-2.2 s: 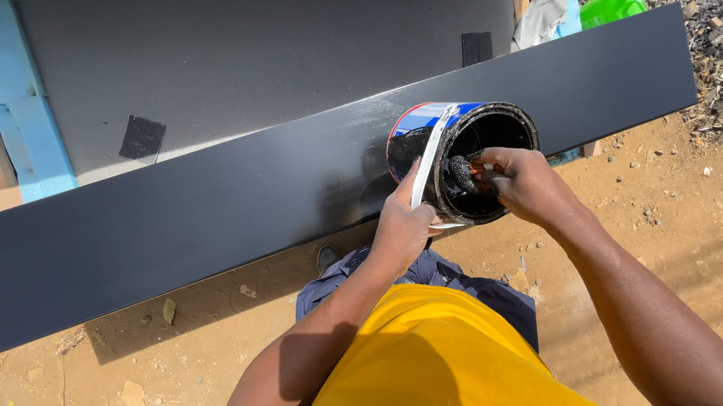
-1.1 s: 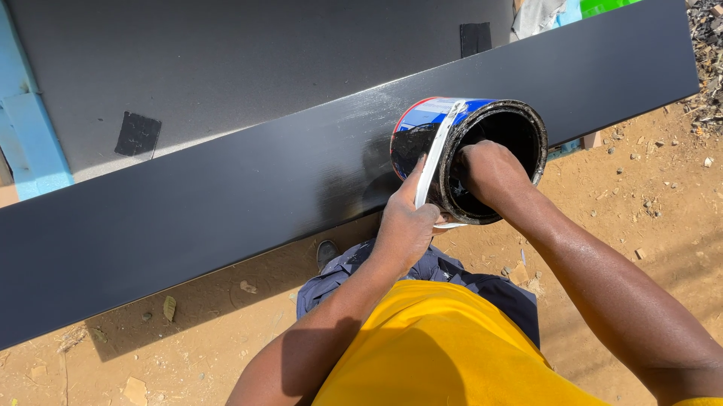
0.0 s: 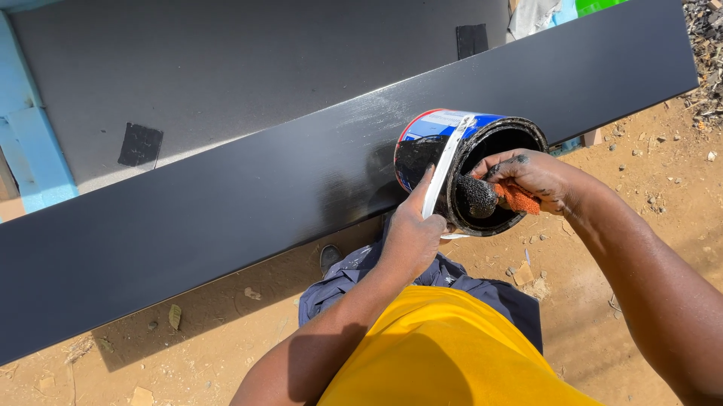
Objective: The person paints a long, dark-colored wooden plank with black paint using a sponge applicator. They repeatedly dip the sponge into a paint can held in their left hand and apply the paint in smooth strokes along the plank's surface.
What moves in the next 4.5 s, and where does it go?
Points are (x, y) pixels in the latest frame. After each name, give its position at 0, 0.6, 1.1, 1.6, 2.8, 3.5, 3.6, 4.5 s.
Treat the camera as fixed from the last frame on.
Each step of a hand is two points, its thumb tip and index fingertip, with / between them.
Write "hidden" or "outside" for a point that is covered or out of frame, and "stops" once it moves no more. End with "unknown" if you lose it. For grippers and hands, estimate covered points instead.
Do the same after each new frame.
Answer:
blue paint can with white handle: (470, 171) (469, 166) (470, 166) (472, 166) (399, 84) (398, 81) (393, 82) (387, 67)
orange sponge applicator with blackened tip: (491, 196) (496, 199) (498, 195) (478, 193) (456, 134) (436, 164) (486, 145) (373, 189)
left hand: (438, 231)/(431, 170) (438, 227)/(430, 164) (438, 226)/(430, 164) (443, 226)/(431, 165) (381, 151)/(351, 101) (369, 145)/(349, 91) (372, 139)/(350, 92) (357, 125)/(341, 83)
right hand: (487, 180)/(471, 176) (492, 186)/(478, 180) (491, 183)/(479, 177) (480, 187)/(465, 178) (456, 143)/(460, 140) (434, 173)/(437, 170) (488, 152)/(490, 150) (368, 200)/(372, 202)

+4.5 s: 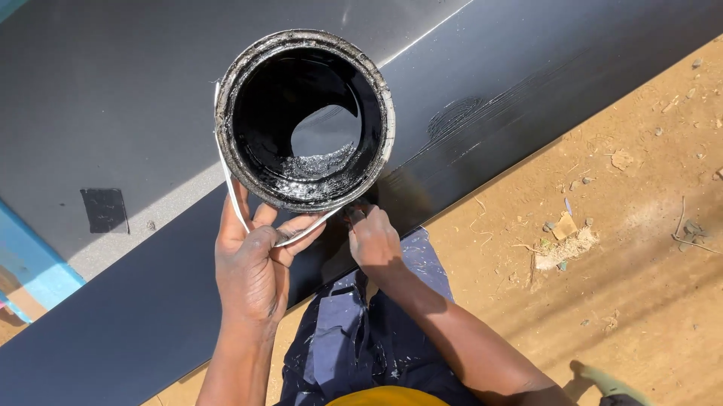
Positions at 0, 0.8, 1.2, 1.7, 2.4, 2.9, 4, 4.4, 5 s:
blue paint can with white handle: (305, 123) (308, 98) (312, 96) (308, 88) (318, 82) (318, 82) (290, 173) (284, 318) (357, 400)
orange sponge applicator with blackened tip: (358, 213) (425, 154) (433, 138) (428, 137) (554, 33) (380, 165) (346, 239) (437, 303) (384, 317)
left hand: (280, 234)/(249, 162) (287, 213)/(253, 140) (290, 207)/(256, 135) (285, 203)/(248, 126) (302, 195)/(261, 122) (293, 196)/(259, 125) (251, 291)/(220, 196) (232, 392)/(224, 317) outside/(306, 367)
right hand: (354, 228)/(359, 229) (424, 159)/(427, 154) (438, 148)/(443, 145) (428, 144)/(432, 136) (563, 33)/(560, 35) (387, 167)/(390, 168) (347, 245)/(354, 234) (434, 308)/(439, 288) (393, 324)/(390, 316)

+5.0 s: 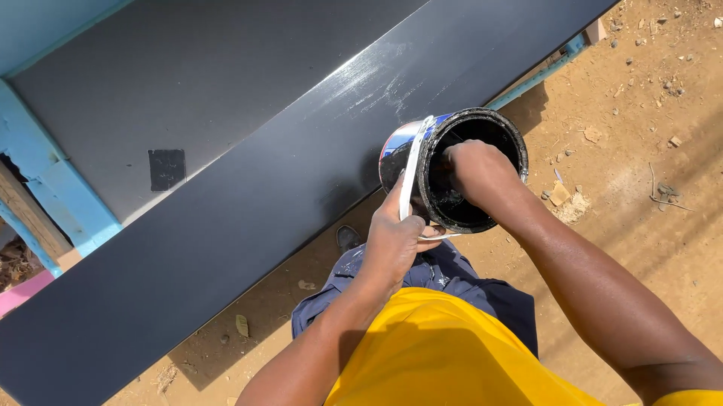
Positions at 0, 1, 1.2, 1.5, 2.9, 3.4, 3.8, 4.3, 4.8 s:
blue paint can with white handle: (454, 169) (455, 182) (456, 186) (457, 181) outside outside outside outside outside
orange sponge applicator with blackened tip: (447, 171) (476, 205) (490, 213) (484, 203) (438, 43) (476, 29) (506, 4) (435, 56) (398, 75)
left hand: (422, 227)/(405, 170) (431, 237)/(416, 177) (429, 239)/(418, 181) (434, 238)/(423, 176) (364, 59)/(320, 22) (362, 37)/(322, 8) (355, 41)/(315, 9) (348, 49)/(314, 18) (348, 37)/(312, 7)
right hand: (456, 172)/(451, 172) (481, 195)/(470, 188) (481, 198)/(467, 191) (477, 188)/(468, 189) (443, 48)/(447, 40) (481, 30)/(481, 23) (508, 5)/(509, 3) (438, 64)/(437, 56) (397, 83)/(402, 82)

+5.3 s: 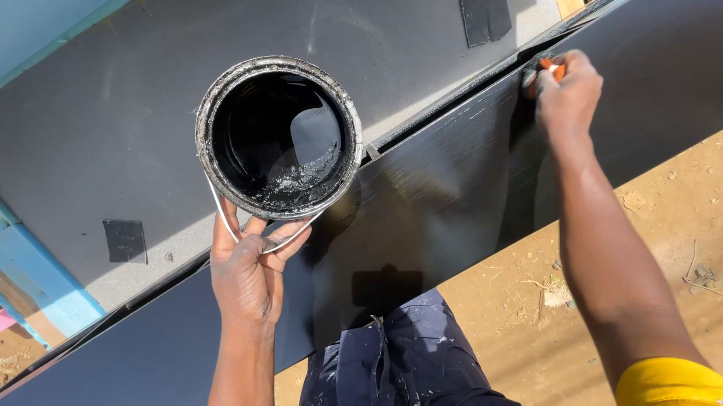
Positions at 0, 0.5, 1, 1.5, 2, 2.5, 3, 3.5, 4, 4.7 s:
blue paint can with white handle: (279, 139) (289, 131) (245, 151) (151, 256) (238, 244) (360, 227) (331, 290) outside outside outside
orange sponge applicator with blackened tip: (543, 72) (486, 94) (515, 77) (259, 260) (428, 135) (633, 10) (499, 183) outside outside outside
left hand: (269, 245)/(233, 175) (280, 237)/(243, 162) (248, 263)/(205, 192) (147, 365)/(99, 291) (212, 347)/(186, 272) (329, 313)/(302, 252) (309, 349)/(280, 286) outside outside outside
right hand: (551, 74)/(552, 74) (491, 104)/(487, 88) (520, 81)/(526, 78) (271, 251)/(277, 242) (435, 143)/(438, 135) (635, 17)/(654, 7) (515, 180)/(510, 167) outside outside outside

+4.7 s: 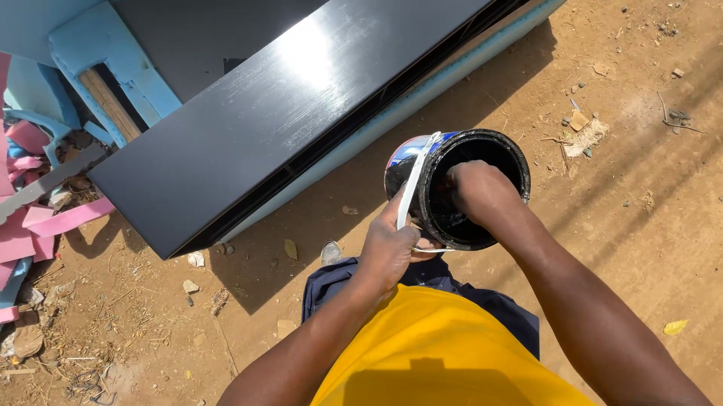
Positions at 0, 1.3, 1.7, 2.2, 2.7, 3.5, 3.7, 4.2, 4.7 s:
blue paint can with white handle: (458, 188) (436, 156) (497, 93) (520, 59) (523, 62) (446, 63) (425, 47) (333, 18) (283, 57)
orange sponge applicator with blackened tip: (448, 191) (442, 187) (473, 130) (531, 105) (537, 106) (460, 117) (476, 95) (415, 82) (388, 104)
left hand: (416, 237)/(406, 181) (398, 198)/(401, 147) (465, 144)/(450, 97) (497, 112)/(476, 67) (504, 109)/(480, 71) (418, 103)/(412, 66) (401, 82)/(388, 55) (329, 69)/(298, 42) (281, 113)/(249, 84)
right hand: (457, 189)/(451, 193) (447, 180)/(440, 182) (482, 130)/(481, 133) (532, 91)/(516, 93) (529, 99)/(513, 103) (459, 104)/(442, 105) (485, 79)/(460, 75) (414, 78)/(418, 72) (388, 110)/(391, 107)

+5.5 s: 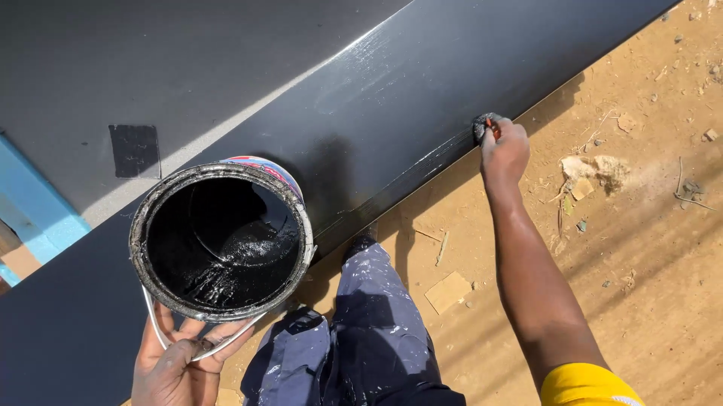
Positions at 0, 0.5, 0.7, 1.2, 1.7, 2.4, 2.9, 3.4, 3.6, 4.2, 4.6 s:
blue paint can with white handle: (224, 239) (202, 211) (186, 217) (197, 206) (207, 178) (216, 178) (269, 118) (221, 157) (216, 161) (277, 137) (315, 168)
orange sponge applicator with blackened tip: (487, 126) (411, 183) (288, 264) (448, 153) (423, 165) (394, 173) (476, 113) (238, 272) (300, 218) (504, 67) (367, 184)
left hand: (199, 337)/(162, 272) (173, 325)/(140, 246) (146, 332)/(123, 252) (168, 308)/(130, 236) (175, 290)/(147, 215) (182, 284)/(156, 213) (227, 220)/(203, 148) (166, 256)/(159, 173) (172, 268)/(146, 183) (243, 238)/(212, 162) (275, 255)/(258, 188)
right hand: (492, 129)/(493, 123) (409, 187)/(408, 187) (294, 276)/(295, 277) (453, 157)/(453, 153) (423, 167)/(425, 168) (398, 176)/(401, 177) (478, 114)/(479, 110) (226, 282)/(242, 293) (295, 223)/(297, 218) (499, 70)/(516, 60) (362, 201)/(369, 175)

